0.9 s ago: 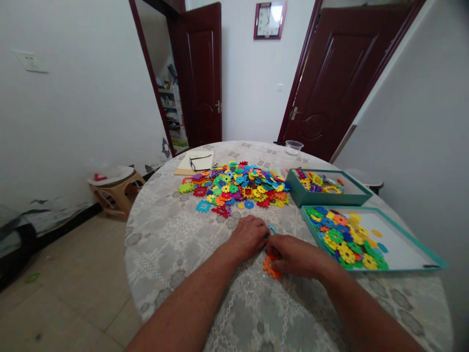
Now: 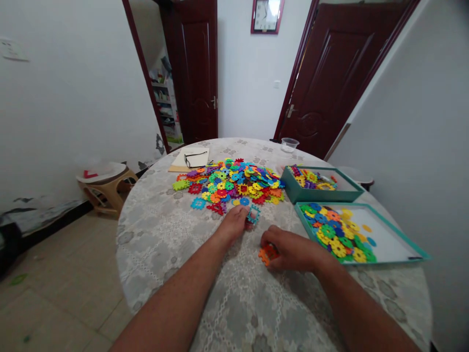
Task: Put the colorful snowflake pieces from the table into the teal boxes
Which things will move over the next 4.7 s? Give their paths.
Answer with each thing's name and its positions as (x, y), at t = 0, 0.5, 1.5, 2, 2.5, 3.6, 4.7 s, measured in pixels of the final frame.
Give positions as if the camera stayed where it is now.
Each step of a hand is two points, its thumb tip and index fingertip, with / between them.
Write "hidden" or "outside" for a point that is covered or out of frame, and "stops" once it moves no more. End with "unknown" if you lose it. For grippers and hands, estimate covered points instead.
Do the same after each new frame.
orange square snowflake piece: (267, 254) (270, 255) (262, 220) (268, 220) (323, 184) hidden hidden
left hand: (251, 204)/(253, 216) (252, 205)/(253, 215) (259, 212)/(258, 220) (263, 220)/(260, 221) (260, 222)/(259, 223) (213, 190)/(214, 182) (206, 180)/(201, 176)
right hand: (273, 267)/(265, 250) (276, 268)/(266, 249) (261, 226)/(263, 220) (267, 221)/(266, 222) (317, 188)/(319, 178) (262, 229)/(256, 229) (259, 229)/(255, 229)

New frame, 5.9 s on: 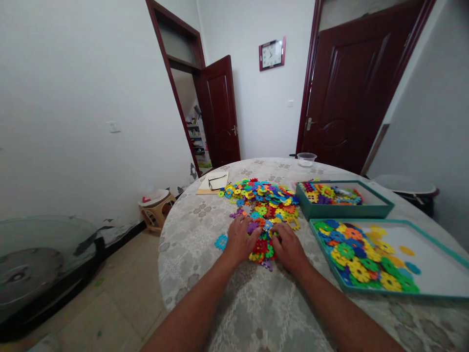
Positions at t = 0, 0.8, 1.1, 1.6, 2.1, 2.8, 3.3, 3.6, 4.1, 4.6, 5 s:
bunch of red snowflake pieces: hidden (269, 236) (272, 233) (276, 242) (274, 247) (282, 237) (281, 236) (277, 238) (282, 240) (284, 240) (279, 240)
purple gear piece: (253, 227) (257, 221) (259, 218) (259, 218) (259, 218) (259, 218) hidden hidden hidden hidden hidden
left hand: (258, 230)/(254, 220) (275, 257)/(261, 225) (271, 239)/(262, 222) (265, 240)/(266, 237) (260, 233)/(263, 229) (260, 242)/(263, 231) (258, 224)/(260, 225) (264, 229)/(267, 233) (258, 227)/(260, 222) (268, 252)/(266, 242) (262, 229)/(262, 234)
right hand: (276, 236)/(270, 232) (282, 234)/(275, 232) (284, 234)/(278, 229) (287, 232)/(279, 229) (283, 243)/(278, 241) (285, 241)/(283, 244) (285, 238)/(279, 236) (282, 241)/(273, 232) (285, 240)/(283, 235) (288, 239)/(286, 234) (284, 240)/(281, 231)

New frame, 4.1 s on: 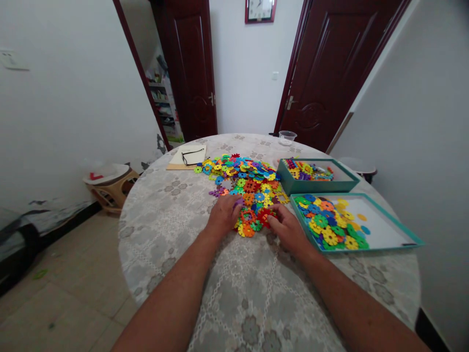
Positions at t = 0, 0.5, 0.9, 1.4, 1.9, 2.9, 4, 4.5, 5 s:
bunch of red snowflake pieces: (266, 217) (268, 217) (264, 217) (258, 220) (310, 169) hidden hidden hidden hidden
purple gear piece: hidden hidden hidden hidden (237, 201) (248, 212) (235, 199) (231, 196) (242, 203)
left hand: (241, 206)/(244, 200) (251, 229)/(249, 219) (246, 207)/(245, 212) (255, 210)/(256, 216) (236, 210)/(231, 200) (249, 220)/(245, 208) (233, 195)/(234, 198) (229, 196)/(231, 195) (240, 205)/(242, 206)
right hand: (269, 217)/(267, 212) (272, 215)/(270, 210) (269, 217)/(265, 208) (265, 221)/(259, 209) (313, 171)/(316, 165) (267, 221)/(261, 215) (260, 235)/(258, 230) (261, 231)/(261, 229) (273, 211)/(271, 220)

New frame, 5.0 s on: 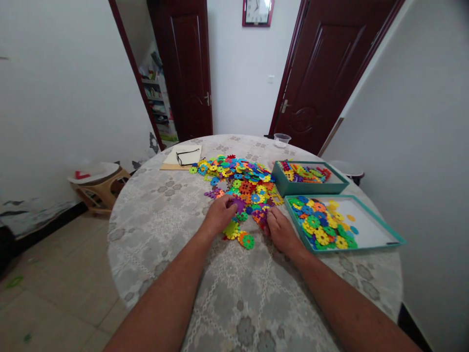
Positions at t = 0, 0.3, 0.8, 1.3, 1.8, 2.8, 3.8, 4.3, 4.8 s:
purple gear piece: (237, 204) (250, 214) (248, 218) (256, 216) (257, 216) (263, 217) (259, 218) hidden hidden
lime green gear piece: (232, 230) (231, 229) (230, 227) (229, 226) (240, 214) (257, 225) hidden hidden hidden
light blue square snowflake piece: hidden hidden hidden hidden hidden (229, 221) (247, 219) hidden hidden
left hand: (236, 207)/(237, 207) (244, 219)/(249, 222) (244, 220)/(251, 222) (226, 239)/(236, 220) (240, 225)/(242, 206) (225, 230)/(233, 219) (246, 215)/(242, 225) (240, 212)/(240, 215) (228, 205)/(230, 207)
right hand: (268, 213)/(266, 221) (264, 212)/(262, 219) (255, 223)/(250, 220) (262, 218)/(260, 220) (261, 217)/(261, 221) (264, 217)/(262, 214) (260, 219)/(261, 215) unknown

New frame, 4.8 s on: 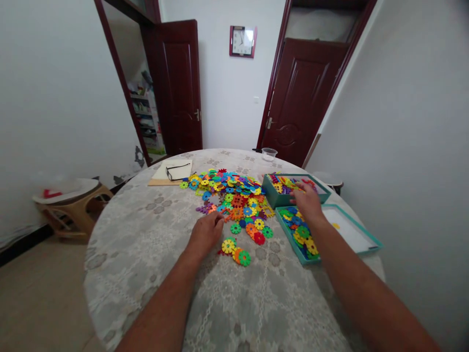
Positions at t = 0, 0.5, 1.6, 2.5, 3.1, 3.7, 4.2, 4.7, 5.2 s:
bunch of lime, orange and blue pieces: hidden hidden (242, 238) (242, 240) (245, 244) (245, 245) (245, 244) (248, 248) (247, 247)
left hand: (222, 220)/(224, 222) (220, 225)/(223, 216) (223, 219)/(223, 221) (230, 222)/(231, 221) (226, 226)/(229, 219) stops
right hand: (293, 191)/(293, 184) (239, 221)/(236, 208) (246, 237)/(241, 231) (248, 232)/(242, 228) (250, 241)/(246, 243) (250, 240)/(248, 238) (249, 239)/(244, 235) (252, 242)/(251, 240) (251, 242)/(251, 238)

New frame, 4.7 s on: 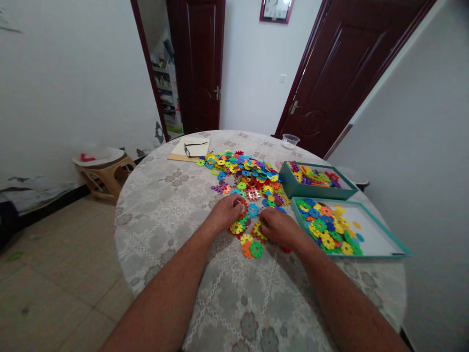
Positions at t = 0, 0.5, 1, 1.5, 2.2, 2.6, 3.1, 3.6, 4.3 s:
bunch of lime, orange and blue pieces: (259, 231) (258, 230) (258, 228) (255, 208) (252, 210) (250, 209) (256, 197) (247, 203) (254, 202)
left hand: (240, 207)/(244, 204) (241, 208)/(245, 205) (240, 207)/(245, 204) (247, 206)/(249, 206) (244, 202)/(243, 197) (241, 196)/(238, 190) (241, 197)/(238, 192) (251, 198)/(249, 200) (254, 205)/(252, 198)
right hand: (264, 225)/(262, 224) (262, 225)/(263, 222) (262, 237)/(260, 223) (257, 217)/(254, 202) (255, 217)/(250, 203) (253, 217)/(252, 215) (261, 206)/(256, 204) (254, 212)/(248, 211) (253, 206)/(252, 202)

